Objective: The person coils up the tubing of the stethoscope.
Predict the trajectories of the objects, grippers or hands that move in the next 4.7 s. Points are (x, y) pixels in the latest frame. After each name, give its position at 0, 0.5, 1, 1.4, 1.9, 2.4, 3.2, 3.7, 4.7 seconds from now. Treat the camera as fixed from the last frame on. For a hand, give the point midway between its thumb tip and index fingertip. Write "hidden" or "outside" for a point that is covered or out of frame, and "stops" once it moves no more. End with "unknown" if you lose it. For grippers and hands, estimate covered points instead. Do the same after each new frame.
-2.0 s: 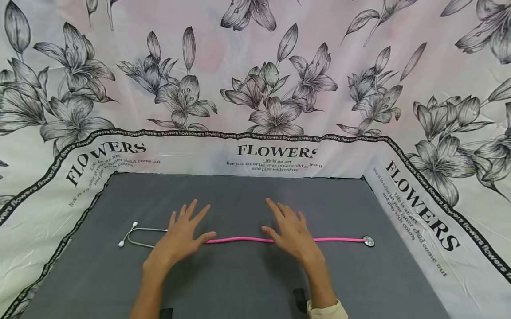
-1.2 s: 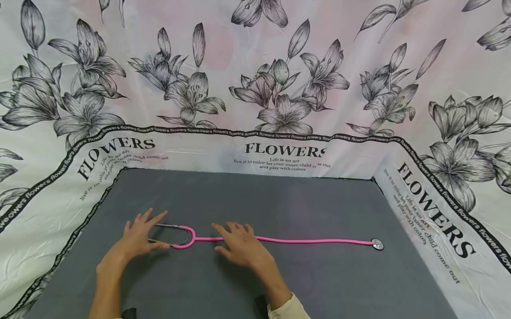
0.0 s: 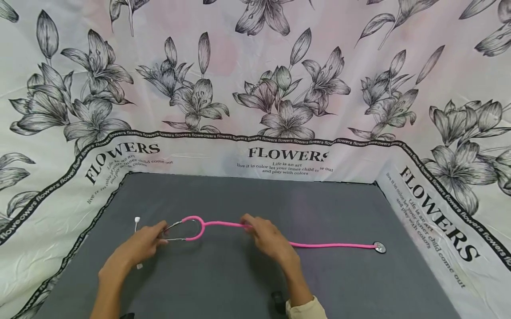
pink stethoscope: (238, 225) (263, 214) (270, 238) (255, 241) (254, 227) (254, 227) (266, 247) (272, 223) (269, 222)
left hand: (176, 237) (197, 222) (218, 215) (244, 224) (254, 223) (256, 223) (257, 231) (254, 215) (253, 214)
right hand: (247, 227) (284, 215) (284, 232) (260, 225) (261, 212) (263, 210) (270, 211) (265, 219) (270, 218)

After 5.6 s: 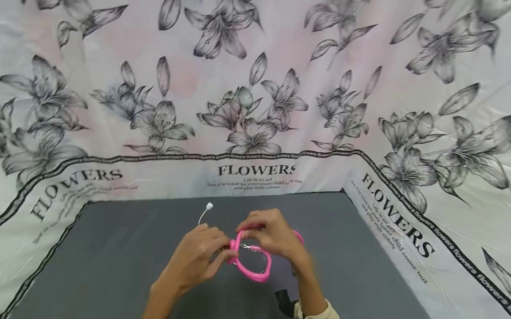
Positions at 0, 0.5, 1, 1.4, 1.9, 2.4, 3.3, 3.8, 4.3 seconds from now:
pink stethoscope: (240, 255) (238, 225) (224, 212) (216, 214) (227, 227) (229, 225) (231, 213) (218, 205) (216, 214)
left hand: (238, 248) (228, 216) (218, 207) (209, 212) (226, 225) (232, 232) (234, 216) (219, 207) (217, 216)
right hand: (242, 231) (242, 226) (221, 238) (224, 248) (239, 217) (239, 219) (237, 220) (221, 234) (233, 218)

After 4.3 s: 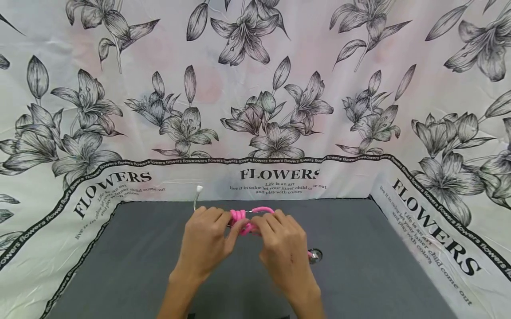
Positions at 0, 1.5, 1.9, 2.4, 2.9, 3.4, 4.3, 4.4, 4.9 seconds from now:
pink stethoscope: (240, 218) (248, 225) (236, 213) (245, 223) (256, 224) (266, 226) (258, 230) (258, 229) (254, 226)
left hand: (241, 220) (249, 232) (237, 220) (247, 227) (257, 231) (269, 232) (260, 239) (260, 238) (257, 235)

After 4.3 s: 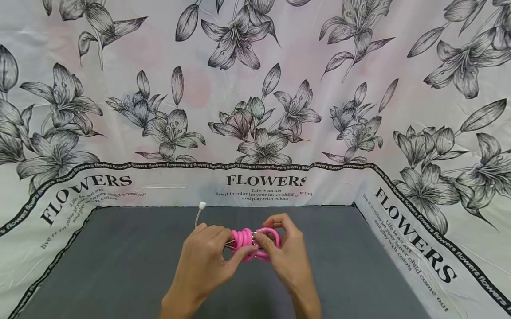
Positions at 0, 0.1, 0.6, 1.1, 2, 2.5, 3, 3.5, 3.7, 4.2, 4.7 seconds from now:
pink stethoscope: (245, 238) (244, 238) (241, 234) (241, 237) (241, 242) (240, 251) (243, 255) (244, 252) (244, 253) (240, 247) (229, 232)
left hand: (247, 248) (247, 247) (244, 244) (242, 246) (241, 251) (240, 263) (244, 263) (247, 262) (247, 266) (240, 260) (231, 246)
right hand: (262, 229) (261, 230) (264, 231) (261, 238) (262, 252) (256, 253) (255, 244) (258, 239) (259, 229) (252, 239) (239, 254)

